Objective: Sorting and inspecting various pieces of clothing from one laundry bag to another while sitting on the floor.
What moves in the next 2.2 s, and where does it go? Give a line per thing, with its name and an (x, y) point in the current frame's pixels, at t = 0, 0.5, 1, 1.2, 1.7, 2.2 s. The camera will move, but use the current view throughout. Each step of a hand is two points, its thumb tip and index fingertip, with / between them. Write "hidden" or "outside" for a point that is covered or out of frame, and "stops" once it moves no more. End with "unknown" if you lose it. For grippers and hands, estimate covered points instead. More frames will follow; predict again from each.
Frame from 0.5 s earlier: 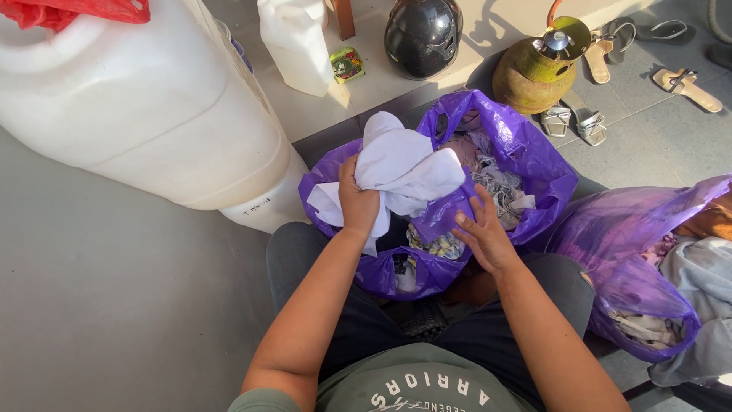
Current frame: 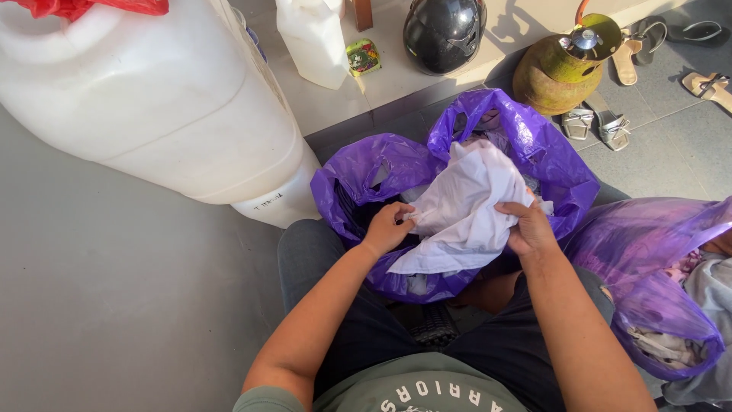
white garment: (467, 209) (432, 219) (436, 164) (427, 194) (418, 195) (421, 184)
purple plastic laundry bag: (391, 223) (399, 227) (406, 209) (404, 197) (393, 163) (394, 155)
left hand: (415, 223)/(414, 211) (383, 188)/(391, 171) (403, 151)/(413, 139) (403, 146)/(414, 131) (410, 145)/(419, 130) (408, 136)/(415, 129)
right hand: (495, 210)/(510, 184) (450, 264)/(446, 234) (437, 202)/(438, 175) (415, 232)/(420, 202) (385, 191)/(392, 167) (423, 225)/(429, 212)

